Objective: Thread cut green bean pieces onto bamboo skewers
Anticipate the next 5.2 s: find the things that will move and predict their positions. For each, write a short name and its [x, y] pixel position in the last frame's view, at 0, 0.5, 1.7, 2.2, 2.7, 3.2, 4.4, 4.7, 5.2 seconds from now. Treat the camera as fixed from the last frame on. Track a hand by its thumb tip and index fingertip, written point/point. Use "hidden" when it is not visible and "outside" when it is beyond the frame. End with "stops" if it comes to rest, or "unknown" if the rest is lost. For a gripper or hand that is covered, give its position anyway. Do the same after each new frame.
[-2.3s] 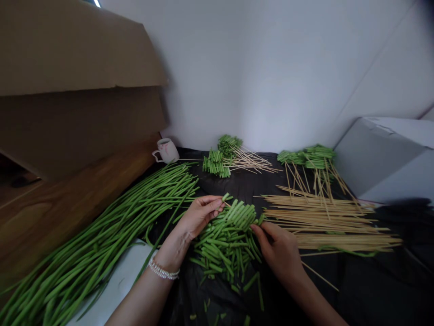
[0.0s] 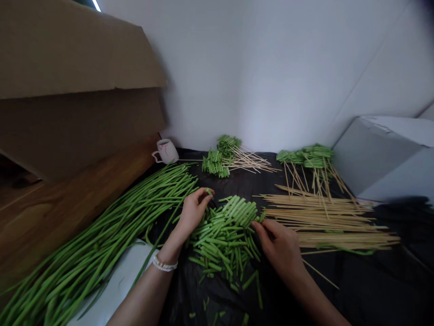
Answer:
bamboo skewer full of green bean pieces: [244, 214] [240, 214] [239, 215] [240, 214] [214, 196] [256, 147] [293, 130] [237, 126] [225, 148]
cut green bean piece: [209, 192] [221, 196] [225, 198] [227, 197] [193, 181] hidden hidden hidden hidden
left hand: [214, 196]/[216, 194] [221, 202]/[221, 200] [223, 205]/[222, 203] [225, 204]/[227, 203] [196, 183]/[195, 184] [220, 198]/[221, 195] [241, 237]/[244, 222] stops
right hand: [255, 223]/[260, 238] [251, 225]/[257, 239] [250, 226]/[257, 239] [250, 225]/[256, 239] [256, 223]/[252, 221] [276, 207]/[273, 205] [242, 169]/[240, 172] [250, 169]/[248, 171] [251, 169]/[250, 170]

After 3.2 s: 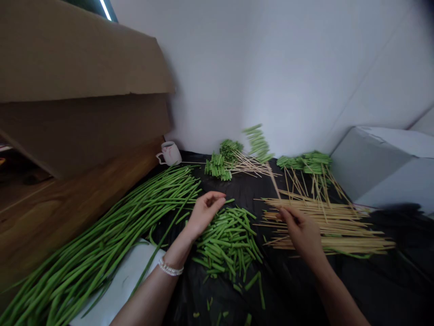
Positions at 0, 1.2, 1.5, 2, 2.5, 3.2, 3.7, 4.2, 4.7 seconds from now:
bamboo skewer full of green bean pieces: [262, 152] [297, 137] [243, 132] [229, 152] [232, 151] [232, 151] [232, 151] [232, 151] hidden
bamboo skewer: hidden hidden hidden hidden hidden [302, 224] [294, 230] [292, 234] [295, 240]
left hand: [226, 199]/[226, 197] [246, 238]/[248, 224] [245, 238]/[248, 225] [245, 240]/[247, 226] [245, 238]/[248, 224] [246, 236]/[248, 223] [244, 232]/[249, 223] [244, 227]/[248, 224] [246, 221]/[247, 217]
right hand: [280, 210]/[277, 208] [247, 172]/[245, 175] [254, 173]/[251, 175] [254, 173]/[252, 174] [273, 180]/[270, 182] [278, 215]/[277, 219] [259, 216]/[256, 216] [260, 220]/[250, 210] [259, 223]/[250, 213]

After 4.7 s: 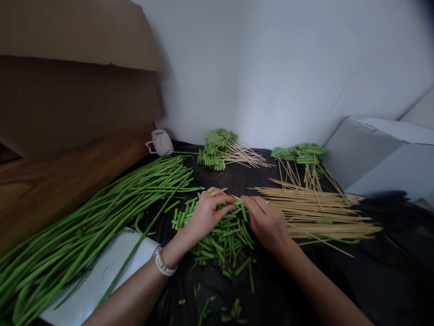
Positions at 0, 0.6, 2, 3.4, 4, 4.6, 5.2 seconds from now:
bamboo skewer: [285, 223] [283, 221] [279, 223] [261, 214] [269, 211] [267, 213] [266, 214]
cut green bean piece: [229, 205] [229, 187] [230, 189] [230, 192] [236, 189] [235, 190] [232, 193]
left hand: [236, 206]/[237, 203] [229, 193]/[231, 190] [229, 194]/[229, 191] [228, 192]/[229, 194] [223, 200]/[225, 192] [217, 193]/[215, 194] [217, 185]/[218, 183]

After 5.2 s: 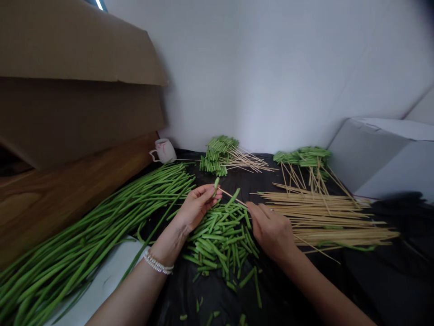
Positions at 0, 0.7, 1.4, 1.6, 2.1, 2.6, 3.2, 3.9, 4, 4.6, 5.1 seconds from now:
cut green bean piece: [216, 186] [217, 186] [219, 187] [219, 187] [218, 187] [217, 187] [218, 188] [218, 187] [218, 188] [229, 198] [231, 199]
left hand: [218, 190]/[219, 188] [218, 192]/[217, 187] [219, 191]/[217, 188] [217, 189]/[217, 188] [219, 194]/[217, 187] [219, 193]/[215, 187] [219, 193]/[215, 187] [219, 192]/[217, 191] [219, 193]/[217, 192] [229, 202]/[227, 202] [234, 205]/[235, 206]

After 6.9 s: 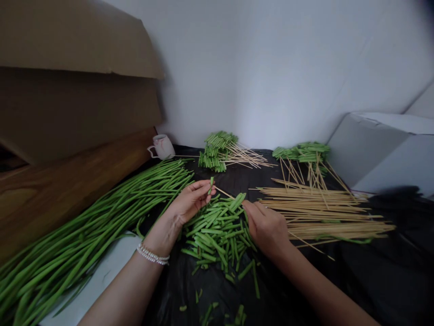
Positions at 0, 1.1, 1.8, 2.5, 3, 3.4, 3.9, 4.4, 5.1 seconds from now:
cut green bean piece: [211, 185] [215, 184] [216, 184] [219, 185] [232, 202] [233, 201] [232, 197] [237, 198] [237, 198]
left hand: [213, 187]/[213, 183] [215, 189]/[214, 185] [218, 190]/[217, 189] [221, 192]/[219, 191] [233, 205]/[232, 203] [234, 206]/[233, 199] [231, 199]/[230, 196] [213, 183]/[216, 181] [215, 186]/[217, 183]

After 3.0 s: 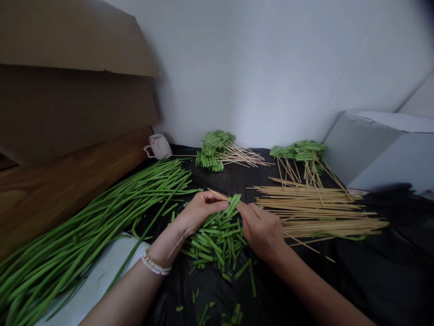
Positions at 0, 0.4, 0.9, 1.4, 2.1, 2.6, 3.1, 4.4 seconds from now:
cut green bean piece: hidden hidden hidden [208, 182] [212, 183] [214, 183] [215, 184] [230, 199]
left hand: [229, 205]/[228, 202] [230, 205]/[230, 199] [228, 198]/[227, 196] [210, 183]/[212, 181] [212, 186]/[214, 183] [214, 185]/[216, 184] [216, 187]/[215, 186] [231, 201]/[232, 200]

